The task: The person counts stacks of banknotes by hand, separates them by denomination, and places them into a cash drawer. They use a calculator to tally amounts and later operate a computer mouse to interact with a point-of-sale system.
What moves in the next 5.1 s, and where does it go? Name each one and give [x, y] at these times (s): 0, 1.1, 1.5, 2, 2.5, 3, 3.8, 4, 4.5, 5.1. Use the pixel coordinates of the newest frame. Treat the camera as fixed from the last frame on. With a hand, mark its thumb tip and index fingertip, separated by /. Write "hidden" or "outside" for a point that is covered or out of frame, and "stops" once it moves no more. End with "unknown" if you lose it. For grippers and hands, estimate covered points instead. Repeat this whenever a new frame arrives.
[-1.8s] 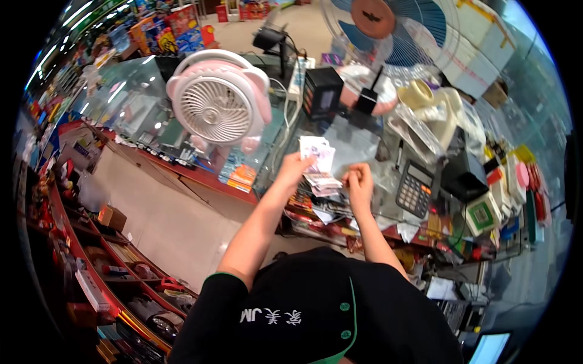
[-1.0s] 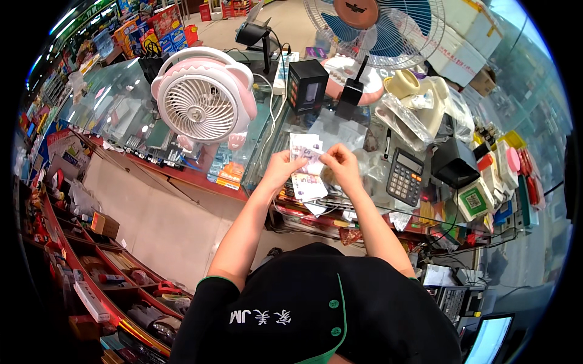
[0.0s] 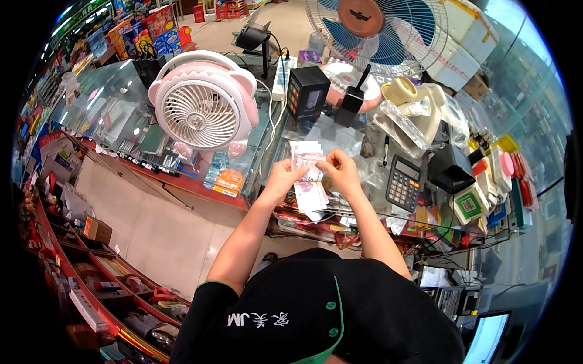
stack of purple 5-yuan banknotes: [308, 175] [308, 174] [307, 172] [308, 172] [307, 179] [357, 191] [416, 292] [411, 306] [401, 359] [391, 355]
left hand: [306, 167]/[308, 165] [302, 162]/[306, 163] [302, 163]/[306, 161] [299, 162]/[305, 164] [296, 161]/[305, 167] [347, 177]/[346, 194] [418, 271]/[417, 280] [414, 293]/[411, 301] [394, 357]/[393, 358] [406, 316]/[406, 319]
right hand: [322, 162]/[331, 166] [321, 158]/[326, 162] [323, 160]/[327, 164] [324, 158]/[326, 167] [322, 158]/[322, 165] [373, 186]/[370, 179] [407, 298]/[427, 288] [398, 313]/[409, 307] [390, 355]/[390, 357] [384, 352]/[384, 355]

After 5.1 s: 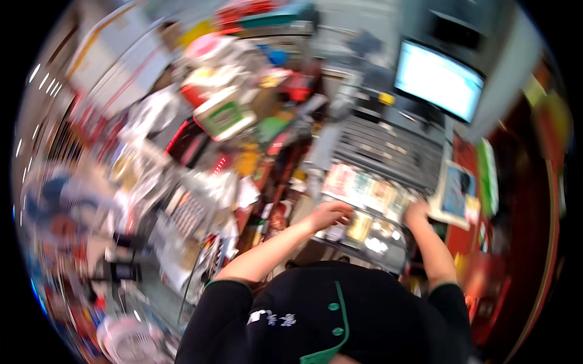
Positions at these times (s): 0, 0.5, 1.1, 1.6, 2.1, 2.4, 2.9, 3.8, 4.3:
left hand: [342, 215]/[349, 212] [265, 255]/[268, 248] [273, 257]/[274, 255] [280, 253]/[282, 248] [268, 261]/[271, 257] [258, 264]/[263, 254] [314, 254]/[324, 241] [317, 252]/[326, 243] [319, 250]/[326, 241]
right hand: [407, 210]/[411, 208] [273, 197]/[269, 184] [205, 229]/[199, 215] [205, 248]/[194, 235] [212, 226]/[202, 211] [271, 214]/[269, 199] [394, 204]/[394, 207] [391, 216]/[388, 197] [394, 205]/[393, 203]

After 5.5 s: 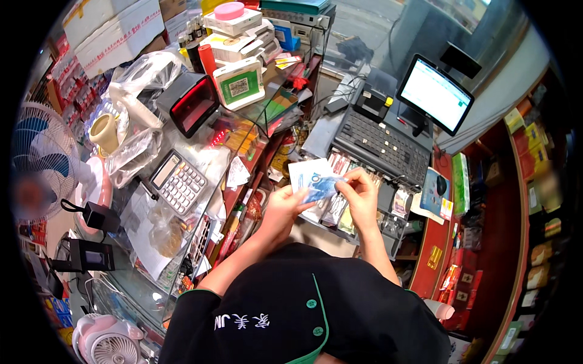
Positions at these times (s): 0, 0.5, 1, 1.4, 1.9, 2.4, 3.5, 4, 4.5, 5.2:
stack of blue 10-yuan banknotes: [313, 179] [317, 193] [324, 199] [329, 202] [330, 201] [356, 192] [387, 194] stops
left hand: [306, 188]/[312, 186] [307, 190]/[312, 187] [312, 187]/[319, 187] [316, 188]/[323, 187] [316, 182]/[329, 200] [354, 202]/[355, 205] [305, 208]/[303, 210] [260, 227]/[257, 223] [267, 239]/[273, 219] [265, 241]/[271, 223]
right hand: [337, 186]/[343, 186] [331, 184]/[338, 183] [336, 186]/[345, 189] [347, 186]/[349, 191] [367, 188]/[350, 193] [358, 204]/[363, 194] [387, 192]/[390, 192] [260, 183]/[252, 167] [197, 208]/[189, 190] [208, 198]/[203, 183]

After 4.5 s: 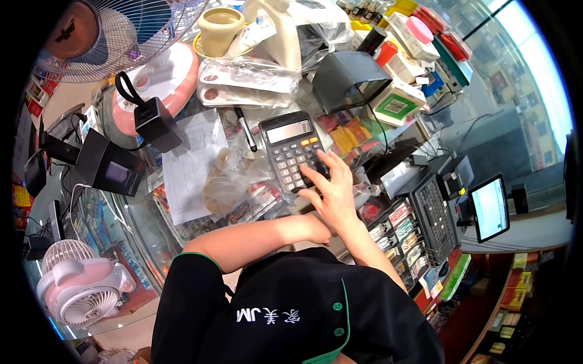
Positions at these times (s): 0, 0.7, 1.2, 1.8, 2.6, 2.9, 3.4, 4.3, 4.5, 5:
left hand: [327, 246]/[339, 231] [324, 247]/[335, 233] [316, 242]/[324, 229] [362, 257]/[370, 251] [348, 260]/[359, 254] [352, 261]/[360, 254] [238, 194]/[238, 186] [241, 189]/[241, 185] [237, 188]/[237, 184] [316, 211]/[318, 198]
right hand: [302, 193]/[307, 170] [319, 189]/[324, 173] [377, 219]/[383, 211] [409, 240]/[405, 243] [399, 243]/[401, 238] [395, 244]/[396, 243] [346, 204]/[350, 187] [311, 191]/[317, 172] [325, 190]/[333, 171] [400, 235]/[400, 235]

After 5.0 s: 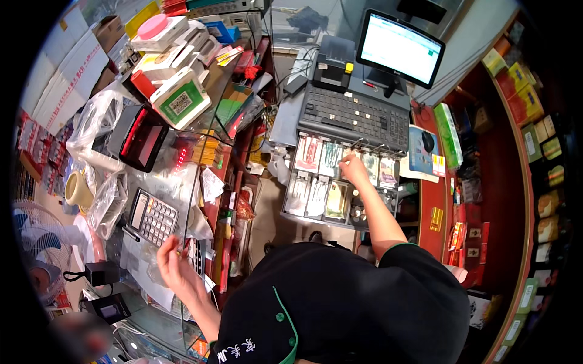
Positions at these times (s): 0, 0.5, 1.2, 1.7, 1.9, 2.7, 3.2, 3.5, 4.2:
stack of green 50-yuan banknotes: [330, 158] [330, 158] hidden hidden hidden [332, 151] [314, 173] [303, 180] [333, 159]
left hand: [171, 254]/[168, 243] [434, 312]/[471, 309] [409, 342]/[450, 339] [357, 293]/[392, 262] [314, 211]/[323, 183] [304, 206]/[307, 196] [311, 189]/[316, 186] [301, 180]/[301, 175] [311, 183]/[304, 177]
right hand: [338, 163]/[340, 162] [348, 148]/[344, 144] [336, 172]/[325, 150] [333, 161]/[321, 144] [332, 164]/[320, 148] [330, 160]/[328, 158] [332, 172]/[330, 162] [326, 181]/[327, 165] [337, 163]/[334, 157]

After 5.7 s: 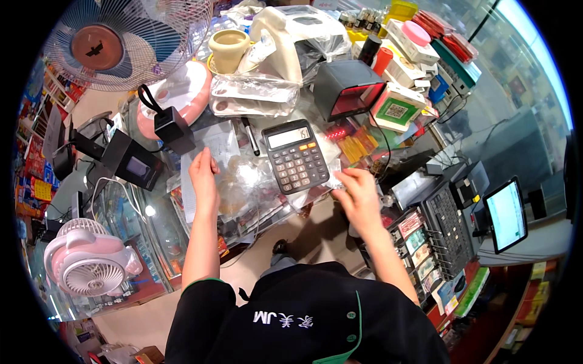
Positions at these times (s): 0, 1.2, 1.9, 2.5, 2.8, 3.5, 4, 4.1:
left hand: [208, 148]/[215, 163] [231, 153]/[237, 170] [233, 153]/[237, 170] [282, 184]/[284, 195] [363, 224]/[368, 222] [358, 253]/[359, 251] stops
right hand: [340, 193]/[342, 175] [295, 208]/[293, 190] [317, 197]/[319, 178] [415, 234]/[418, 230] [402, 228]/[398, 229] [392, 234]/[401, 213] [391, 230]/[398, 213] [392, 227]/[399, 214]

